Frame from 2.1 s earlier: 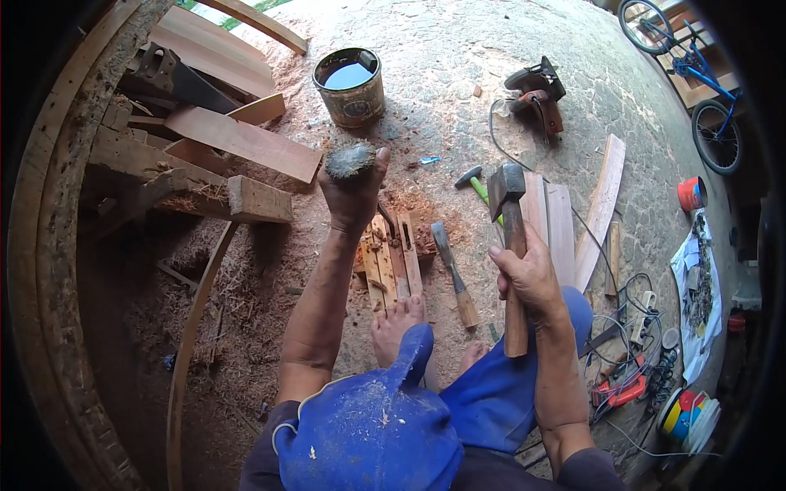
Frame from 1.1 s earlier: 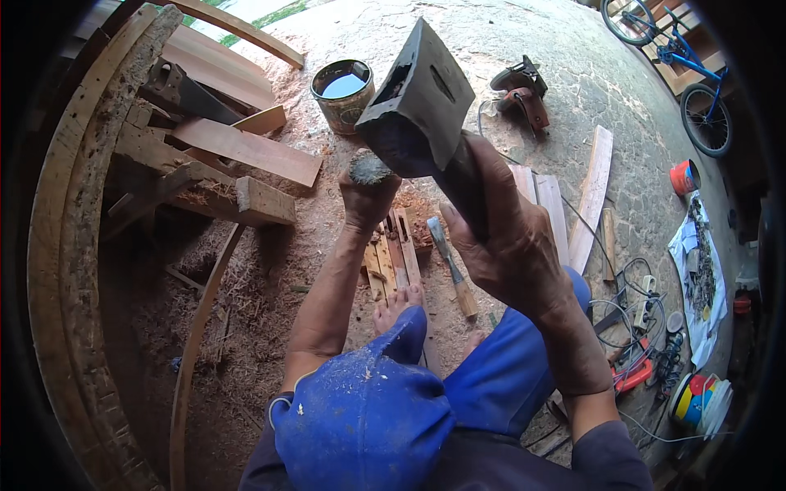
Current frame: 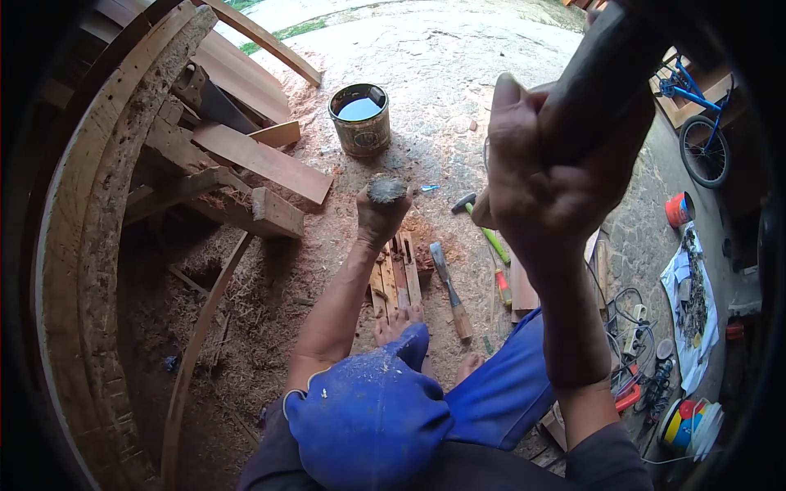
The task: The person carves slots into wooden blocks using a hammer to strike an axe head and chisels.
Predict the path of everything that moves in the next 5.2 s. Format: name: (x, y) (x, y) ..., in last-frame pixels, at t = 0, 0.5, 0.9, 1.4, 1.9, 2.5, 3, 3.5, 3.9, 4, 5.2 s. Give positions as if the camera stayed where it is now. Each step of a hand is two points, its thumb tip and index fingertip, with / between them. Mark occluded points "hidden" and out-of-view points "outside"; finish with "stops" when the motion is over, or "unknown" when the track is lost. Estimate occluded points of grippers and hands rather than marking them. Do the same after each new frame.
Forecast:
hatchet with wooden handle: (602, 80) (680, 62) (444, 242) (417, 180) (402, 148) (408, 164) (504, 229) (514, 245) (488, 235) (487, 234) (479, 225)
narrow chisel with mushroomed handle: (386, 199) (378, 205) (395, 291) (379, 199) (387, 198) (381, 206) (384, 207) (382, 187) (357, 168) (352, 152) (395, 219)
left hand: (412, 194)/(406, 193) (399, 200)/(392, 201) (422, 276)/(404, 274) (400, 161)/(396, 156) (399, 152)/(397, 152) (390, 163)/(388, 166) (392, 169)/(390, 179) (399, 187)/(384, 184) (371, 172)/(352, 155) (370, 162)/(355, 144) (418, 216)/(409, 225)
right hand: (478, 131)/(524, 63) (536, 92)/(584, 37) (446, 268)/(454, 214) (445, 202)/(426, 170) (428, 162)/(414, 148) (431, 172)/(414, 161) (486, 246)/(491, 222) (498, 258)/(503, 234) (470, 250)/(479, 223) (472, 249)/(479, 221) (459, 253)/(471, 209)

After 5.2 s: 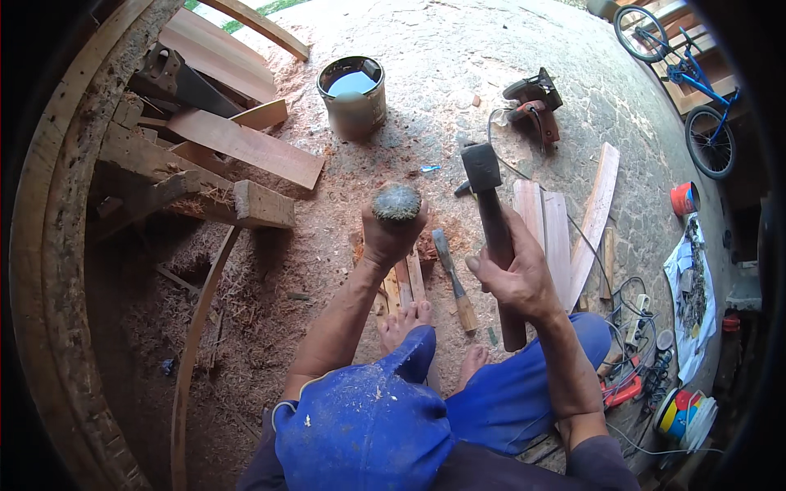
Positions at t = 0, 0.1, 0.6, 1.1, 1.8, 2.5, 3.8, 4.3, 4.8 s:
hatchet with wooden handle: (494, 221) (489, 205) (711, 161) (453, 236) (478, 257) (475, 263) (478, 255) (472, 231) (394, 204)
narrow chisel with mushroomed handle: (397, 211) (388, 221) (392, 236) (392, 228) (282, 128) (337, 252) (328, 266) stops
wide chisel with wooden handle: (456, 281) (456, 281) (456, 281) (456, 281) (456, 281) (453, 278) (351, 216) (360, 201) (357, 199)
left hand: (423, 206)/(413, 217) (413, 213)/(405, 213) (423, 224)/(410, 229) (416, 211)/(405, 198) (327, 112)/(300, 122) (335, 247)/(304, 227) (384, 200)/(374, 205) (393, 189)/(383, 194) (391, 196)/(384, 189)
right hand: (473, 258)/(487, 205) (472, 248)/(495, 177) (632, 207)/(663, 132) (455, 273)/(467, 215) (473, 278)/(484, 248) (460, 293)/(465, 283) (469, 261)/(476, 257) (459, 247)/(467, 238) (431, 220)/(422, 198)

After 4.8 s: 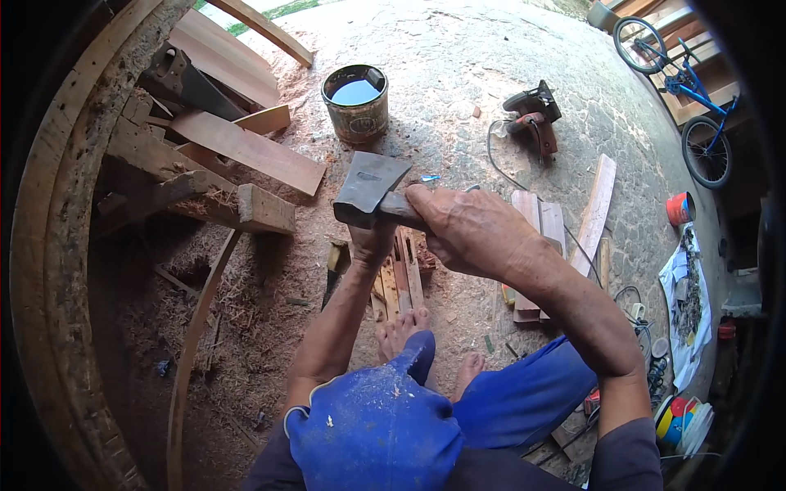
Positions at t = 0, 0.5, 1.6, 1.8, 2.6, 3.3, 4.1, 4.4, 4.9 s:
hatchet with wooden handle: (399, 209) (467, 168) (396, 169) (406, 204) (430, 202) (422, 226) (496, 259) (502, 260) (484, 232)
wide chisel with wooden handle: (362, 201) (358, 199) (382, 201) (377, 204) (353, 214) (385, 196) (429, 172) (424, 180) (407, 191)
left hand: (395, 201)/(388, 193) (390, 189)/(382, 195) (409, 195)/(399, 187) (414, 196)/(404, 192) (378, 207)/(369, 211) (420, 220)/(410, 205) (449, 183)/(429, 149) (448, 182)/(434, 171) (424, 194)/(415, 189)
right hand: (435, 225)/(428, 204) (474, 201)/(466, 148) (447, 201)/(420, 157) (438, 226)/(435, 202) (455, 237)/(453, 209) (462, 254)/(449, 221) (478, 281)/(488, 248) (481, 279)/(491, 251) (473, 259)/(484, 215)

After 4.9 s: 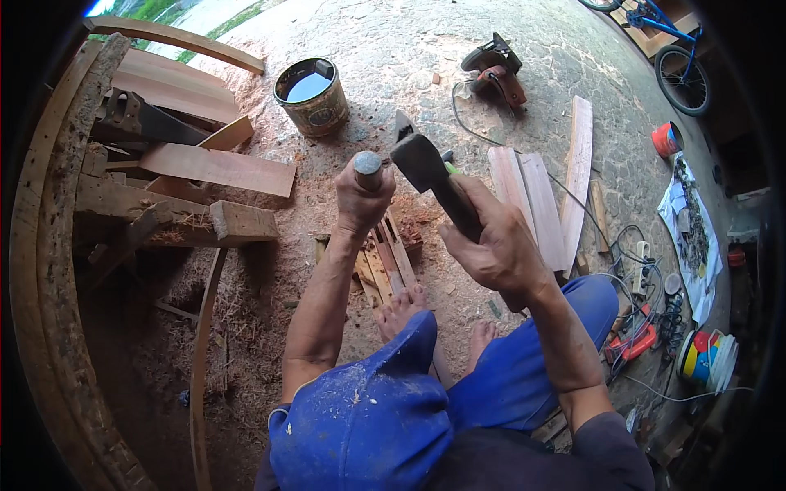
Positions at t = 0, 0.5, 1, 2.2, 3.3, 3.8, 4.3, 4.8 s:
hatchet with wooden handle: (452, 199) (391, 182) (426, 197) (425, 190) (536, 224) (509, 234) (498, 232) (502, 237)
narrow chisel with mushroomed handle: (321, 252) (321, 252) (321, 252) (321, 252) (321, 252) (320, 259) (290, 202) (328, 178)
wide chisel with wooden handle: (367, 176) (366, 218) (366, 185) (354, 172) (439, 255) (436, 266) stops
left hand: (390, 175)/(380, 171) (394, 205)/(382, 202) (393, 182)/(383, 183) (388, 172)/(378, 172) (462, 294)/(465, 291) (327, 264)/(312, 252) (302, 190)/(289, 180) (369, 166)/(361, 177)
right hand: (445, 229)/(447, 181) (423, 200)/(421, 171) (444, 231)/(436, 196) (444, 216)/(432, 180) (519, 238)/(523, 225) (495, 247)/(497, 234) (485, 248)/(486, 231) (487, 252)/(490, 239)

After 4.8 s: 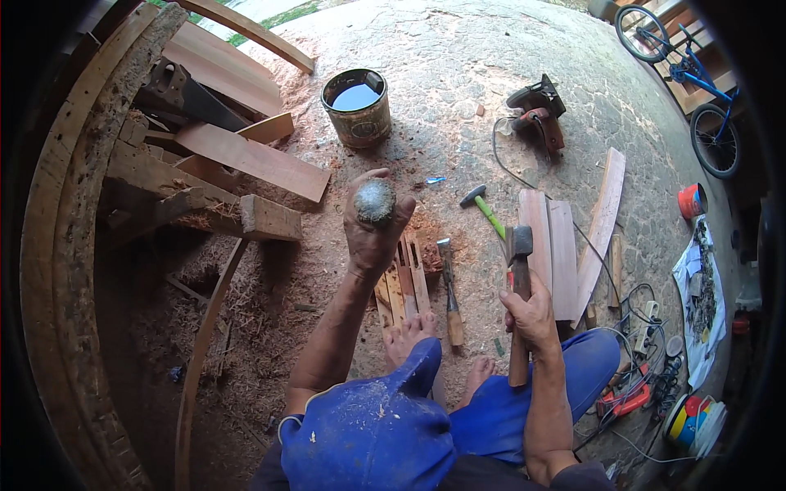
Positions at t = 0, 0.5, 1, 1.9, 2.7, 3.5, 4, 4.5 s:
hatchet with wooden handle: (519, 280) (515, 280) (514, 280) (507, 275) (444, 217) (444, 247) (496, 294) (489, 292)
narrow chisel with mushroomed handle: (376, 211) (371, 221) (384, 202) (404, 222) (394, 241) (395, 255) (357, 227) (351, 207)
left hand: (406, 192)/(396, 201) (407, 206)/(393, 214) (409, 213)/(387, 186) (436, 215)/(423, 216) (422, 228)/(415, 222) (433, 234)/(425, 219) (403, 215)/(386, 222) (380, 190)/(372, 197)
right hand: (503, 292)/(508, 280) (497, 294)/(502, 275) (496, 294)/(501, 277) (489, 289)/(495, 268) (468, 258)/(461, 179) (469, 280)/(458, 235) (478, 313)/(488, 283) (470, 311)/(481, 284)

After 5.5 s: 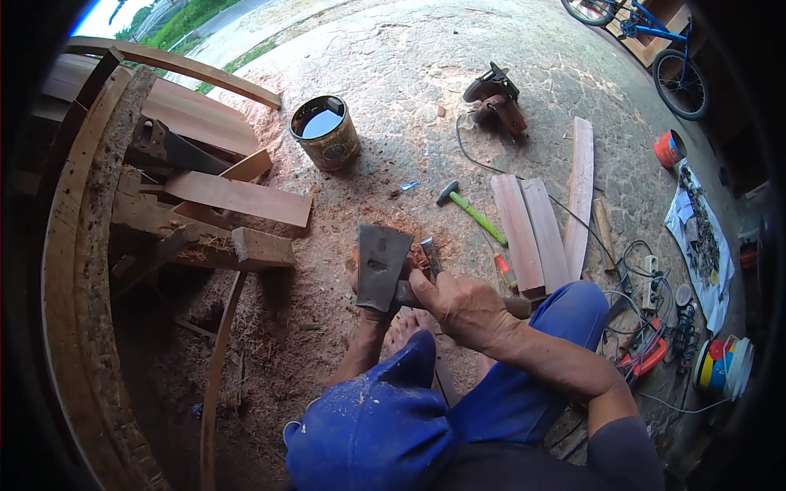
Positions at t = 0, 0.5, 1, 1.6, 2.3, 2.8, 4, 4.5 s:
hatchet with wooden handle: (405, 292) (379, 213) (376, 185) (393, 164) (344, 92) (345, 124) (380, 152) (370, 143)
narrow chisel with mushroomed handle: (351, 235) (361, 238) (359, 216) (362, 208) (356, 208) (354, 207) (360, 207) (362, 211)
left hand: (375, 265)/(381, 247) (375, 196)/(366, 187) (373, 183)/(362, 175) (365, 168)/(364, 166) (359, 171)/(355, 167) (358, 171)/(354, 169) (370, 180)/(369, 181) (365, 178)/(365, 179)
right hand: (438, 300)/(418, 273) (413, 229)/(403, 209) (412, 191)/(390, 180) (417, 187)/(398, 165) (369, 114)/(352, 90) (381, 143)/(352, 126) (417, 157)/(393, 155) (397, 158)/(380, 147)

